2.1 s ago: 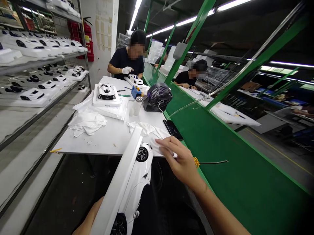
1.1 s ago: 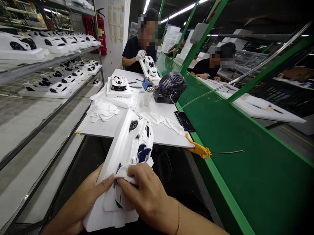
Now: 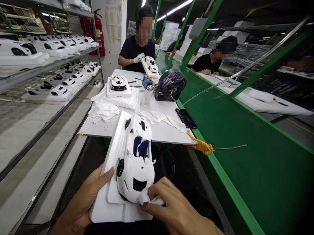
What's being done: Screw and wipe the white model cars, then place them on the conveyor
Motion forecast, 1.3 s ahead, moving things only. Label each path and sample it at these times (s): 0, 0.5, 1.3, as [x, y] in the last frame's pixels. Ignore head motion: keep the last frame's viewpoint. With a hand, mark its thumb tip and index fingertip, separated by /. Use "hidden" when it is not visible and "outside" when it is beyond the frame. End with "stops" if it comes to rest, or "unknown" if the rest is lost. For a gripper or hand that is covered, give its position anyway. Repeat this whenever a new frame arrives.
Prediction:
white wiping cloth: [149, 198] [135, 191] [131, 198]
left hand: [118, 166]/[121, 158] [116, 170]/[119, 165] [115, 181]/[120, 176]
right hand: [157, 206]/[141, 204] [137, 200]/[128, 188] [130, 205]/[124, 203]

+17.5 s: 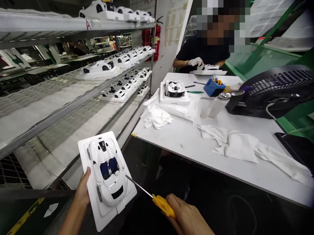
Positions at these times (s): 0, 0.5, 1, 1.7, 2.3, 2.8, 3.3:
white model car on foam tray: [108, 175] [112, 173] [114, 174] [116, 175] [112, 171] [117, 174] [113, 168]
yellow air blow gun with metal nozzle: [163, 205] [147, 189] [144, 190] [152, 179] [172, 207] [153, 176] [184, 207]
left hand: [92, 167]/[96, 162] [101, 164]/[101, 160] [104, 164]/[105, 160] [108, 165]/[107, 159] [100, 164]/[104, 161] [104, 165]/[108, 162] [100, 163]/[107, 160]
right hand: [167, 211]/[167, 213] [152, 194]/[153, 194] [149, 195]/[151, 194] [155, 185]/[158, 186] [177, 213]/[178, 215] [158, 182]/[160, 183] [188, 214]/[187, 214]

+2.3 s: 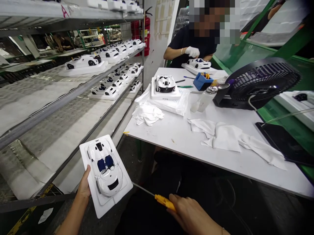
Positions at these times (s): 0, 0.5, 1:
yellow air blow gun with metal nozzle: [165, 202] [146, 174] [176, 201]
right hand: [170, 207]/[170, 209] [151, 179]/[153, 180] [180, 207]/[179, 207]

